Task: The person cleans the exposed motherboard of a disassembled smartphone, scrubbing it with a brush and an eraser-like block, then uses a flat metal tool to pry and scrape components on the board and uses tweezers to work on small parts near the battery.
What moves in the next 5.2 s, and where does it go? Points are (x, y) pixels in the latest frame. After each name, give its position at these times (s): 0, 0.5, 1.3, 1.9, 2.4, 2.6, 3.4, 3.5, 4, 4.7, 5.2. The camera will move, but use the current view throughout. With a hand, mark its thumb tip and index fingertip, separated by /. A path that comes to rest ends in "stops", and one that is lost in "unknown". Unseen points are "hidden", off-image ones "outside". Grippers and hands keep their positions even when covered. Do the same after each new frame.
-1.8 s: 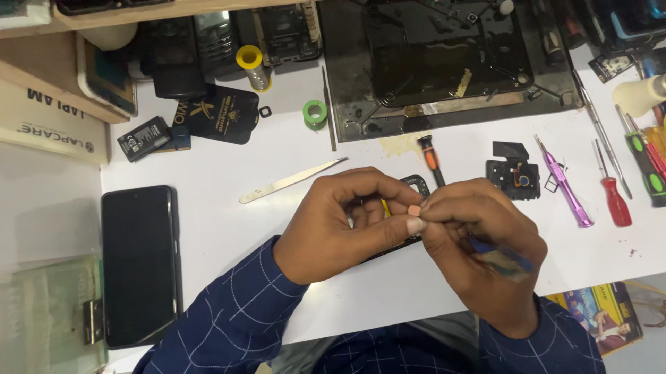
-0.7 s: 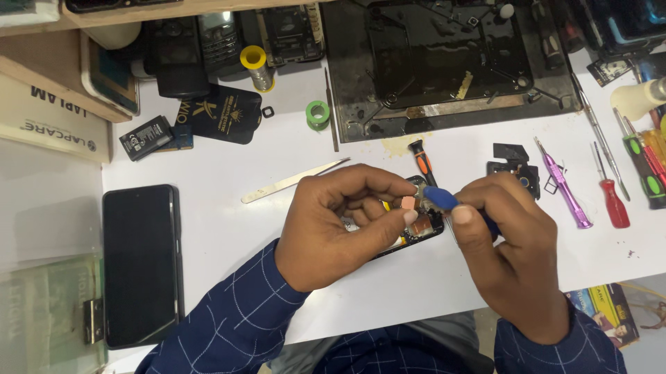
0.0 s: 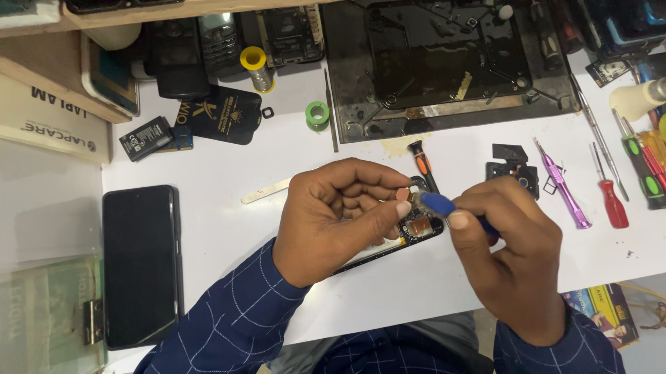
blue toothbrush: (479, 221) (475, 221) (471, 216) (427, 223) (420, 215) (417, 222) (477, 214) (473, 215) (467, 221) (468, 209) (464, 203)
small copper-backed camera module: (403, 194) (403, 197) (400, 194) (395, 185) (400, 189) (402, 190) (410, 195) (414, 200) (418, 209) stops
left hand: (398, 207)/(404, 184) (401, 209)/(404, 188) (397, 206)/(398, 185) (393, 195)/(392, 174) (392, 199)/(394, 170) (379, 186)/(377, 154) (396, 199)/(397, 165) (400, 203)/(401, 170) (404, 210)/(409, 174) (412, 215)/(412, 212) (410, 213)/(414, 212)
right hand: (454, 210)/(456, 211) (447, 211)/(451, 211) (476, 220)/(461, 200) (427, 232)/(416, 207) (418, 225)/(404, 211) (417, 231)/(405, 218) (446, 217)/(445, 196) (440, 218)/(439, 193) (423, 221)/(426, 202) (435, 216)/(427, 215) (434, 209)/(429, 216)

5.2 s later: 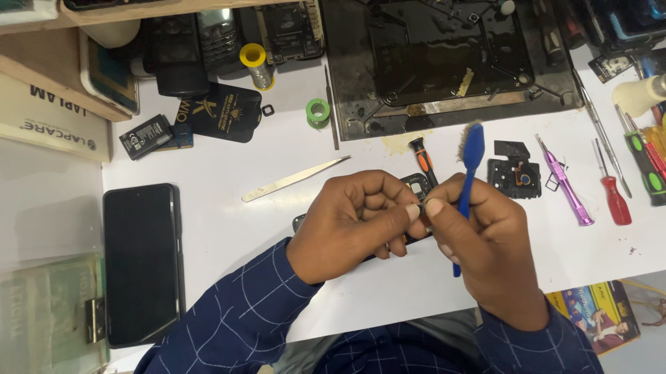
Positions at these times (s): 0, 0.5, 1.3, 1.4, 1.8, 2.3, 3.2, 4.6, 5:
blue toothbrush: (464, 201) (472, 202) (473, 201) (473, 201) (470, 201) (470, 200) (584, 166) (550, 181) (550, 181)
small copper-backed camera module: (420, 207) (420, 207) (420, 205) (419, 206) (416, 206) (415, 204) (394, 188) (436, 222) (471, 220)
left hand: (409, 210)/(414, 209) (406, 208)/(409, 210) (414, 216)/(417, 194) (413, 218)/(415, 195) (410, 217)/(413, 197) (411, 219)/(412, 195) (391, 197)/(393, 185) (387, 201)/(381, 176) (387, 261)/(376, 201)
right hand: (434, 207)/(429, 213) (439, 212)/(431, 205) (437, 212)/(432, 213) (438, 212)/(432, 213) (435, 212)/(429, 215) (434, 209)/(430, 207) (583, 176)/(580, 160) (437, 231)/(449, 219) (464, 229)/(480, 215)

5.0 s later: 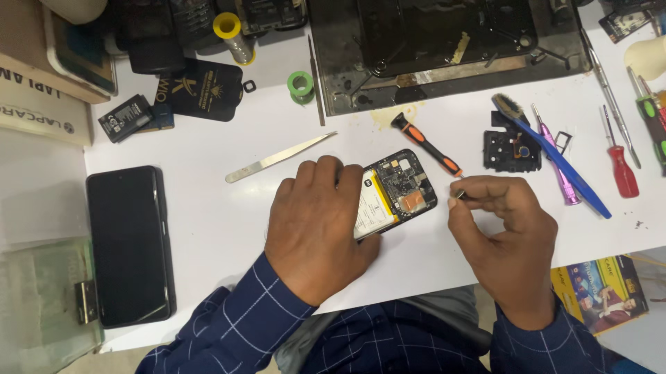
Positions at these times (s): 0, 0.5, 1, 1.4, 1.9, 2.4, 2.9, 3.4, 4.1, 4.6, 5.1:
opened smartphone with exposed battery and motherboard: (364, 205) (374, 224) (380, 232) stops
small copper-backed camera module: (459, 194) (444, 192) (414, 223) (398, 227) (368, 160) (357, 165) stops
left hand: (370, 239)/(357, 176) (406, 246)/(352, 189) (397, 231)/(388, 226) (388, 222)/(387, 234) (332, 147)/(332, 144) (337, 165)/(333, 167) (339, 165)/(334, 167) stops
right hand: (452, 204)/(469, 189) (446, 203)/(454, 186) (419, 234)/(419, 215) (402, 236)/(402, 216) (377, 171)/(374, 154) (366, 175)/(363, 163) (362, 176)/(363, 162) (364, 175)/(363, 162) (383, 154)/(376, 148) (378, 180)/(369, 166) (377, 182)/(364, 168)

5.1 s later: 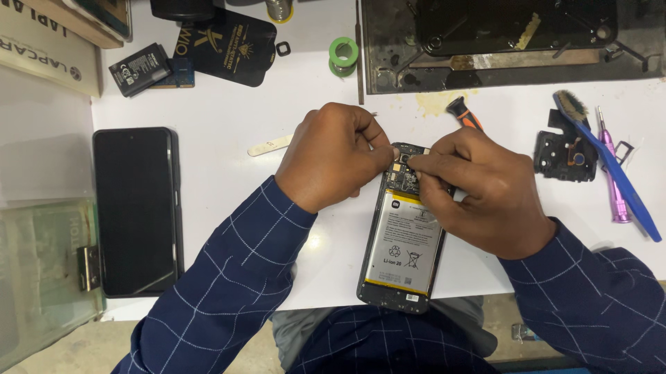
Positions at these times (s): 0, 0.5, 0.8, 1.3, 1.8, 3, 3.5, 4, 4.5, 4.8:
left hand: (391, 154)/(380, 158) (390, 153)/(380, 158) (390, 153)/(380, 158) (392, 153)/(381, 159) (392, 155)/(378, 158) (390, 158)/(382, 159) (393, 153)/(382, 160) (392, 165)/(384, 162) (395, 178)/(383, 159) (394, 179)/(382, 158)
right hand: (427, 178)/(415, 160) (426, 178)/(412, 159) (426, 174)/(413, 155) (420, 179)/(420, 148) (419, 178)/(417, 147) (460, 168)/(440, 159) (440, 207)/(418, 192) (475, 208)/(443, 189) (464, 209)/(442, 192) (463, 208)/(443, 193)

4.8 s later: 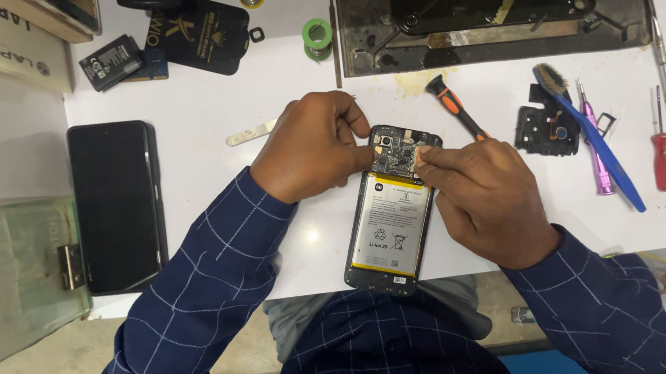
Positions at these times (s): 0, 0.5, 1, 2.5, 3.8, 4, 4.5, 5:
opened smartphone with exposed battery and motherboard: (393, 210) (393, 210) (357, 195) (369, 190) stops
left hand: (371, 159)/(358, 139) (366, 145)/(355, 131) (369, 131)/(365, 116) (383, 220)/(371, 164) (379, 216)/(387, 163) (381, 218)/(391, 157) (369, 177)/(373, 148) (379, 153)/(376, 117)
right hand: (441, 185)/(420, 171) (452, 211)/(424, 195) (360, 251)/(365, 217) (420, 134)/(407, 124) (422, 135)/(405, 134) (419, 132)/(402, 128) (420, 185)/(408, 162) (421, 182)/(421, 165)

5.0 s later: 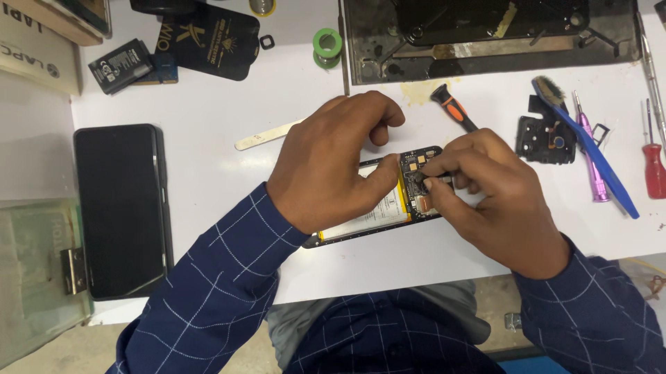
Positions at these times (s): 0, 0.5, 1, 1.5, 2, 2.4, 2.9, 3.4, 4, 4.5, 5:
blue toothbrush: (588, 145) (588, 145) (588, 145) (588, 145) (592, 144) (613, 146) (441, 203) (441, 203) (448, 193) (444, 200) (451, 187)
tiny black module with flex connector: hidden (421, 153) (420, 151) (417, 153) (415, 142) (409, 138) (399, 142) (400, 145) (407, 142) (402, 143) (416, 152)
left hand: (393, 159)/(392, 124) (412, 156)/(403, 156) (407, 147)/(404, 152) (402, 151)/(407, 152) (395, 142)/(401, 146) (391, 139)/(393, 142) (392, 149)/(391, 150) (394, 150)/(392, 151) (392, 147)/(396, 148) (395, 149)/(396, 148) (401, 151)/(404, 155)
right hand: (431, 187)/(432, 171) (427, 161)/(431, 143) (422, 164)/(434, 139) (454, 156)/(459, 128) (592, 144)/(606, 134) (608, 146)/(611, 144) (446, 206)/(438, 191) (443, 206)/(441, 192) (453, 198)/(449, 184) (445, 203)/(441, 190) (459, 192)/(451, 181)

